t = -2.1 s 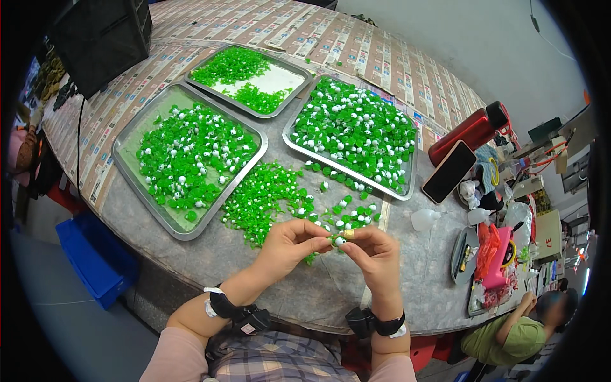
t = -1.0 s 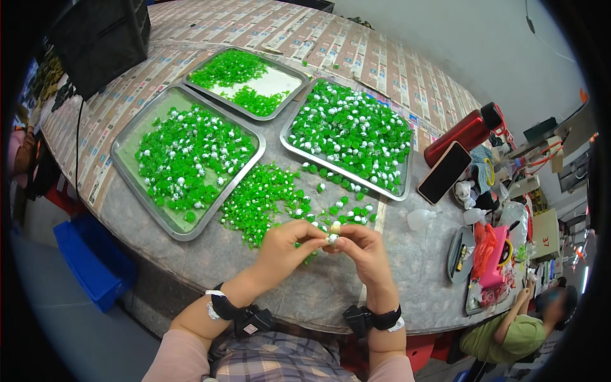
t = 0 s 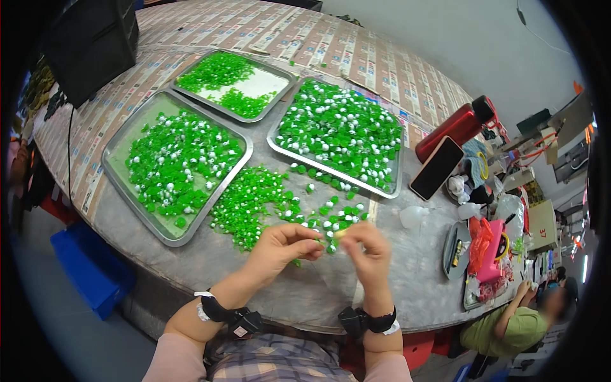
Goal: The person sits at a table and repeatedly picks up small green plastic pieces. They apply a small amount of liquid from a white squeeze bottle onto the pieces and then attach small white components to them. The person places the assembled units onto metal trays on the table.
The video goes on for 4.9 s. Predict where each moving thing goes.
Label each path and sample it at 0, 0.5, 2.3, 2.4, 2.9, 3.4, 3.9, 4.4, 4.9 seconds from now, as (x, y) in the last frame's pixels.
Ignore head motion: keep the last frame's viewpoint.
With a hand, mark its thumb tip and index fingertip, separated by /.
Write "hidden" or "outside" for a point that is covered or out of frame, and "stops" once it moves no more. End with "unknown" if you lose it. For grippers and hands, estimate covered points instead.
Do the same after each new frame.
white squeeze bottle: (413, 217) (422, 211) (384, 266) (381, 265) (433, 232) (417, 218) stops
white and green plastic ball: hidden hidden hidden hidden hidden hidden (371, 214) (332, 246) (332, 249)
right hand: (343, 238)/(345, 238) (416, 212)/(423, 204) (367, 273)/(398, 251) (364, 270)/(394, 252) (427, 230)/(440, 222) (416, 219)/(427, 209) (373, 221)/(375, 210) (332, 248)/(330, 235) (334, 255)/(332, 242)

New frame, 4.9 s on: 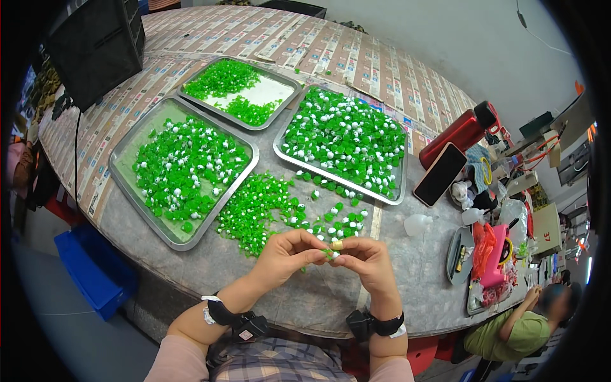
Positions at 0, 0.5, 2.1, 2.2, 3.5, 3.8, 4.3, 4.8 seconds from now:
white squeeze bottle: (416, 224) (416, 224) (416, 224) (416, 224) (441, 221) (423, 251) (384, 267) (387, 266)
left hand: (319, 253)/(323, 247) (318, 250)/(320, 245) (317, 253)/(320, 236) (323, 260)/(327, 240) (312, 239)/(320, 237) (315, 247)/(317, 244) (318, 252)/(322, 249) (317, 251)/(324, 249)
right hand: (337, 260)/(336, 247) (337, 256)/(341, 243) (330, 254)/(336, 245) (331, 255)/(337, 245) (432, 222)/(437, 211) (424, 271)/(440, 238) (368, 282)/(397, 254) (371, 277)/(399, 252)

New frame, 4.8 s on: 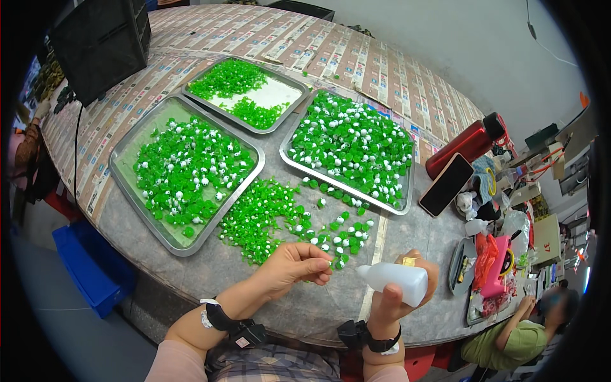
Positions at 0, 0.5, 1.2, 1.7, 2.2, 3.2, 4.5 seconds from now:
white squeeze bottle: (396, 282) (400, 285) (422, 266) (426, 238) stops
small green plastic piece: (332, 263) (333, 262) (329, 257) (328, 253) (326, 251) (330, 254) hidden
white and green plastic ball: hidden hidden hidden hidden (361, 242) (339, 255) hidden
left hand: (323, 262)/(330, 260) (324, 262)/(328, 259) (321, 260)/(324, 254) (319, 257)/(322, 248) (319, 254)/(323, 248) (321, 256)/(324, 250) (224, 199)/(236, 190)
right hand: (378, 291)/(407, 266) (389, 294)/(411, 268) (422, 267)/(434, 252) (435, 235)/(448, 227) (367, 250)/(367, 241) (342, 261)/(345, 248) (323, 261)/(328, 252)

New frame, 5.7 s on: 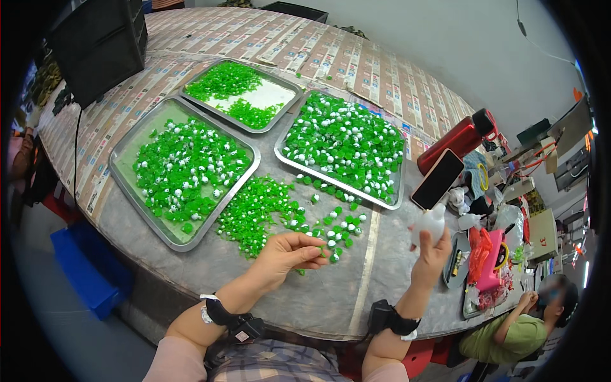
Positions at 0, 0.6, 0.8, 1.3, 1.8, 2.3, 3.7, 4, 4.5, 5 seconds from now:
white squeeze bottle: (430, 226) (386, 275) (381, 274) (386, 269) (385, 271) (426, 224) (413, 228) stops
left hand: (315, 249)/(321, 244) (316, 254)/(320, 252) (317, 255)/(320, 253) (318, 253)/(318, 253) (318, 254)/(320, 249) (312, 247)/(314, 243) (315, 249)/(316, 244) (315, 250)/(316, 247) (319, 257)/(317, 252) (222, 198)/(231, 185)
right hand: (424, 231)/(428, 220) (365, 290)/(399, 259) (357, 288)/(392, 259) (368, 281)/(398, 257) (368, 284)/(394, 258) (423, 228)/(433, 220) (335, 256)/(340, 241) (331, 258)/(335, 244) (333, 256)/(328, 245) (311, 255)/(312, 246)

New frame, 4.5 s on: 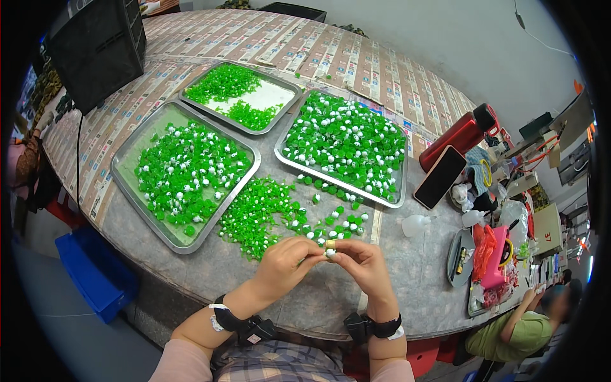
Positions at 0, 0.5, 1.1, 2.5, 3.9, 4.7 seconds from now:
white squeeze bottle: (414, 225) (414, 225) (414, 225) (391, 264) (379, 269) (425, 213)
left hand: (321, 257)/(318, 252) (222, 200)/(231, 187) (313, 267)/(317, 254) (308, 257)/(313, 254) (312, 262)/(313, 256) (309, 258)/(309, 253)
right hand: (334, 256)/(330, 245) (313, 255)/(313, 246) (325, 256)/(323, 252) (375, 281)/(401, 248) (365, 284)/(390, 253) (420, 219)/(431, 209)

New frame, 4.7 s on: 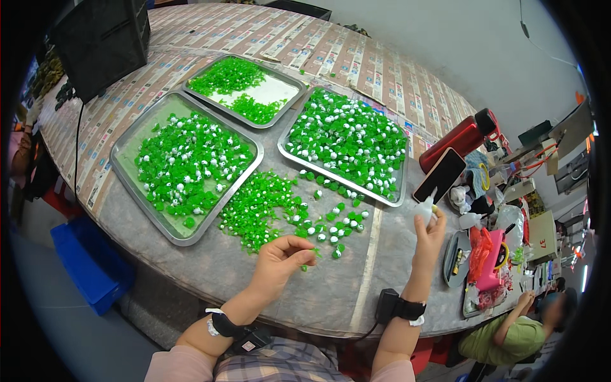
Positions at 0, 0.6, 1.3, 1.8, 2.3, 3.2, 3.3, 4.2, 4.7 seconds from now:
white squeeze bottle: (424, 213) (414, 225) (414, 225) (414, 225) (414, 225) (414, 225) (414, 225) (430, 218) (395, 262)
white and green plastic ball: (338, 251) (329, 251) (319, 251) (327, 251) (322, 256) hidden hidden hidden hidden
left hand: (309, 253)/(309, 248) (307, 251)/(309, 246) (302, 251)/(307, 247) (310, 253)/(311, 248) (311, 260)/(311, 256) (257, 224)/(264, 212) (270, 231)/(277, 218) (305, 252)/(311, 244) (306, 255)/(308, 252)
right hand: (419, 218)/(430, 210) (342, 263)/(339, 252) (324, 256)/(325, 243) (330, 257)/(332, 243) (326, 260)/(326, 248) (315, 264)/(318, 255) (318, 263)/(321, 254) (426, 221)/(430, 213) (391, 277)/(409, 249)

